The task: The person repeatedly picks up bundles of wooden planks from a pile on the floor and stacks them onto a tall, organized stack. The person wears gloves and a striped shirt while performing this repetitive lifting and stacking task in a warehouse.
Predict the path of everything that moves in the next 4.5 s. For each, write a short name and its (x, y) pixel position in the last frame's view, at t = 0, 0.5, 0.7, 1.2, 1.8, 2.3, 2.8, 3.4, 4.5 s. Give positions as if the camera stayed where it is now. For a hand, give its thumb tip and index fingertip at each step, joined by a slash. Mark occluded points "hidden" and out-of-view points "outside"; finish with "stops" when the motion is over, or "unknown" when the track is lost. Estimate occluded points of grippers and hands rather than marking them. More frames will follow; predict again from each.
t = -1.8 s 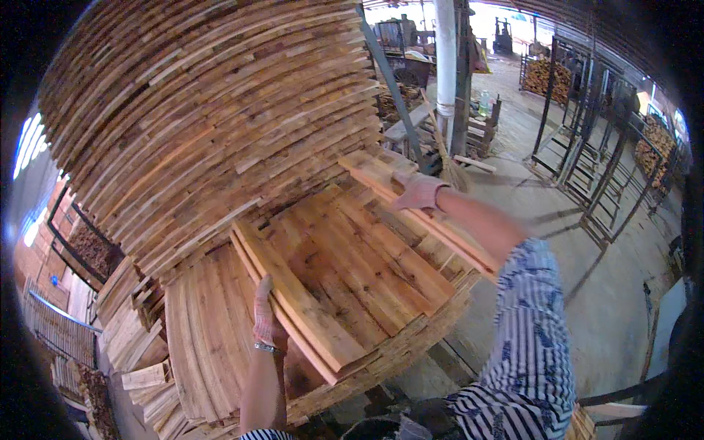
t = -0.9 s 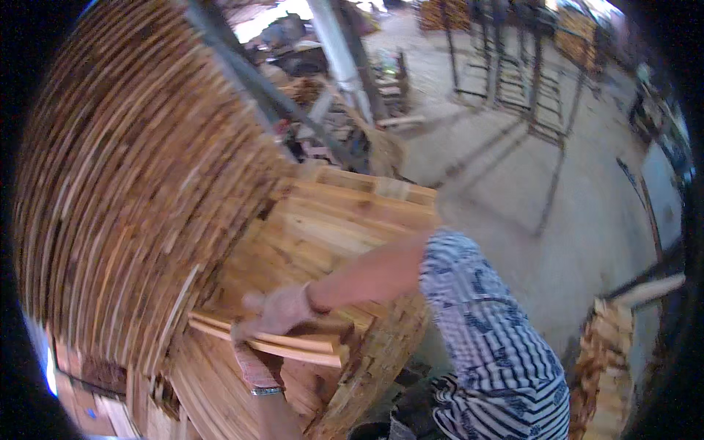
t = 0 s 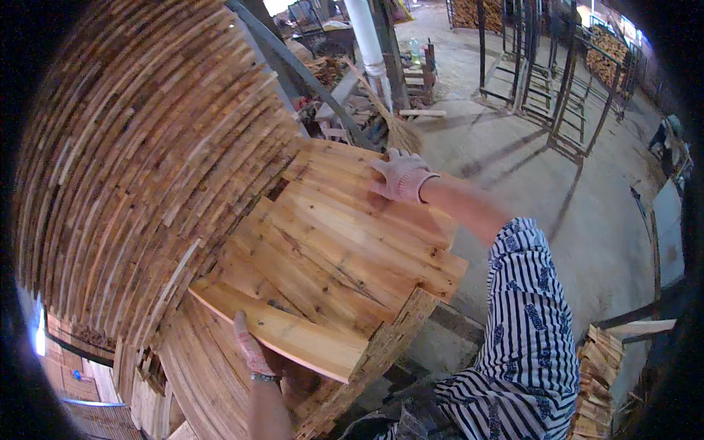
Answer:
short wooden plank: (280, 330) (344, 257) (463, 280) (419, 250) (484, 231) (450, 191) (300, 409) (357, 439) outside
left hand: (238, 315)/(258, 305) (337, 301)/(331, 268) (301, 307)/(288, 274) (275, 327)/(256, 309) (286, 322)/(267, 306) (341, 347)/(314, 335) outside outside outside
right hand: (373, 185)/(376, 167) (327, 271)/(321, 251) (488, 244)/(462, 251) (424, 219)/(444, 217) (482, 208)/(485, 186) (443, 202)/(439, 165) (331, 397)/(313, 411) (389, 433)/outside outside/(242, 437)

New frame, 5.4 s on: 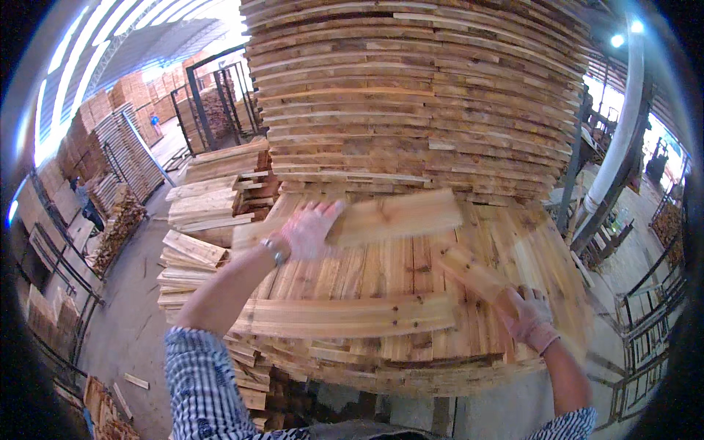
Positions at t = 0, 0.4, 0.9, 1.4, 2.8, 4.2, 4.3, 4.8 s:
short wooden plank: (495, 289) (496, 294) (493, 245) (507, 215) hidden (493, 217) stops
pale wooden plank: (352, 223) (359, 215) (354, 208) (385, 209) hidden (345, 204) stops
knotty wooden plank: (341, 317) (341, 317) (341, 317) (341, 317) (341, 317) (330, 282) (368, 282) (475, 289)
wide pale wooden plank: hidden hidden hidden hidden hidden (179, 276) (214, 254) (322, 313)
left hand: (336, 255)/(340, 203) (351, 225)/(355, 203) (337, 220)/(343, 193) (329, 218)/(333, 188) outside (211, 388)/(186, 356) (209, 378)/(183, 332) (335, 333)/(327, 284)
right hand: (506, 320)/(511, 292) (511, 329)/(516, 299) (504, 256)/(491, 228) (474, 227)/(463, 203) (379, 313)/(362, 275) (333, 310)/(331, 276) (372, 311)/(369, 276) (490, 321)/(491, 290)

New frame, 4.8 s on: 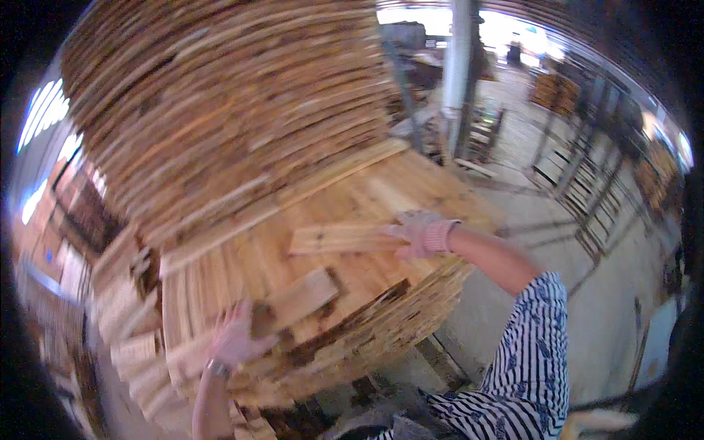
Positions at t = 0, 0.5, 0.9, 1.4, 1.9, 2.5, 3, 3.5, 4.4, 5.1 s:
short wooden plank: (343, 170) (343, 170) (343, 170) (343, 170) (363, 163) (364, 162) (374, 172) (351, 162) (346, 163) hidden
knotty wooden plank: (380, 236) (382, 226) (422, 236) (413, 255) stops
wide pale wooden plank: (253, 327) (243, 331) (261, 323) (260, 323) (268, 324) (283, 318) (291, 323) (264, 319) (239, 326) (189, 386)
left hand: (273, 338)/(244, 301) (294, 335)/(273, 295) (279, 342)/(260, 302) (279, 344)/(258, 304) (275, 335)/(258, 303) (271, 334)/(255, 304) (277, 341)/(256, 310) (297, 335)/(272, 307) (303, 324)/(276, 300) (317, 358)/(292, 347)
right hand: (400, 255)/(386, 229) (419, 245)/(402, 218) (463, 240)/(432, 215) (435, 246)/(409, 228) (329, 190)/(331, 168) (329, 191)/(330, 164) (336, 209)/(341, 181) (340, 187)/(340, 162) (340, 180)/(339, 163) (300, 380)/(269, 375)

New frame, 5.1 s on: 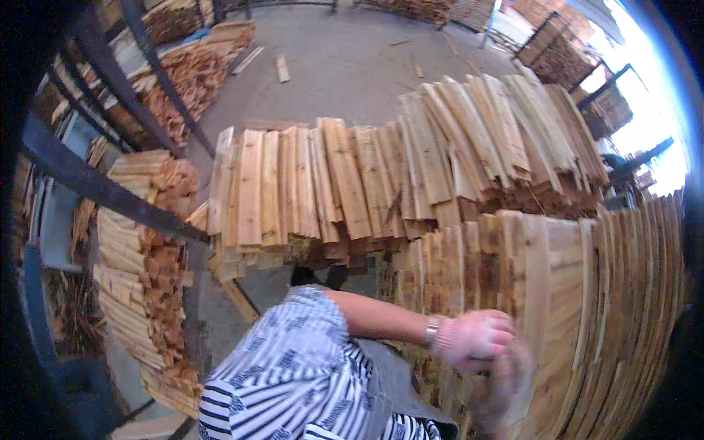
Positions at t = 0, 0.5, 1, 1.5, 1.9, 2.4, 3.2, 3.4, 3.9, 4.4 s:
bundle of wooden planks: (264, 187) (252, 187) (258, 184) (266, 182) (279, 209) (271, 194) (571, 343) (573, 379) (556, 304) (560, 254)
yellowish wooden plank: hidden (273, 192) (270, 185) (281, 184) (293, 206) (365, 240) (573, 333) (548, 405) (520, 426) (529, 421)
left hand: (485, 364)/(506, 352) (239, 238)/(220, 242) (243, 237)/(221, 238) (266, 244)/(238, 243) (271, 247)/(255, 243) (249, 224)/(257, 230) (556, 285)/(554, 281) (580, 332)/(571, 331) (556, 298)/(559, 276) (560, 263)/(573, 232)
right hand: (492, 365)/(507, 338) (330, 292)/(335, 296) (274, 239)/(273, 250) (285, 242)/(293, 255) (302, 266)/(300, 278) (282, 230)/(285, 232) (519, 340)/(528, 334) (539, 408)/(541, 401) (513, 413)/(522, 415) (533, 339)/(548, 348)

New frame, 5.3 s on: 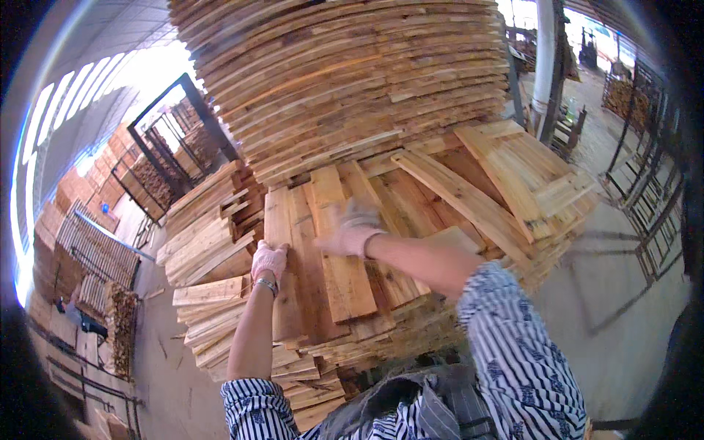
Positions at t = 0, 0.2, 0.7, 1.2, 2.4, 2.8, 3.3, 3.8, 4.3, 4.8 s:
bundle of wooden planks: (303, 262) (310, 253) (321, 261) (319, 253) (328, 256) (336, 246) (325, 239) (335, 247) (342, 237) (342, 237)
yellowish wooden plank: (504, 181) (504, 181) (504, 181) (504, 181) (472, 193) (469, 189) (474, 192) (474, 192) hidden hidden
pair of wooden planks: (462, 203) (462, 203) (466, 203) (415, 212) (438, 203) (438, 203) (438, 203) (438, 203) hidden hidden
left hand: (284, 244)/(269, 245) (288, 239)/(272, 235) (291, 245)/(275, 243) (288, 247)/(274, 242) (285, 250)/(272, 246) (303, 240)/(286, 236) (376, 316)/(348, 281) (290, 275)/(272, 278) (305, 268)/(301, 274) (409, 428)/(402, 425)
right hand: (321, 239)/(340, 206) (328, 229)/(342, 201) (464, 212)/(467, 175) (392, 202)/(404, 178) (451, 194)/(461, 184) (451, 201)/(456, 179) (432, 285)/(435, 250) (446, 284)/(444, 249) (465, 262)/(459, 230) (492, 282)/(478, 266)

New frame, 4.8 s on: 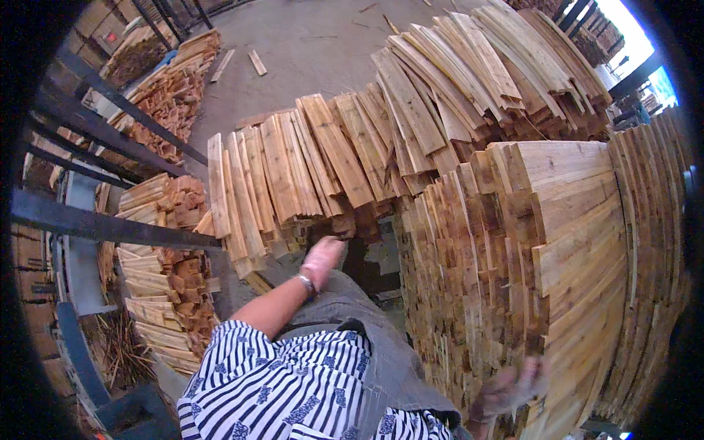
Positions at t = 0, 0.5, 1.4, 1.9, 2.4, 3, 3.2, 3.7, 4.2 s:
thick bundle of wooden planks: (288, 167) (295, 173) (280, 159) (278, 177) (290, 207) (293, 205) (293, 209) (247, 170) (410, 81)
left hand: (336, 254)/(341, 246) (289, 228)/(308, 230) (257, 214)/(271, 220) (272, 289)/(269, 273) (250, 230)/(248, 236) (280, 231)/(264, 228) (279, 230)/(265, 227) (265, 176)/(269, 172) (426, 76)/(442, 87)
right hand: (507, 361)/(527, 348) (320, 249)/(330, 231) (282, 203)/(309, 200) (288, 247)/(309, 236) (315, 261)/(320, 264) (311, 232)/(304, 237) (299, 228)/(295, 231) (247, 209)/(261, 188) (398, 101)/(427, 82)

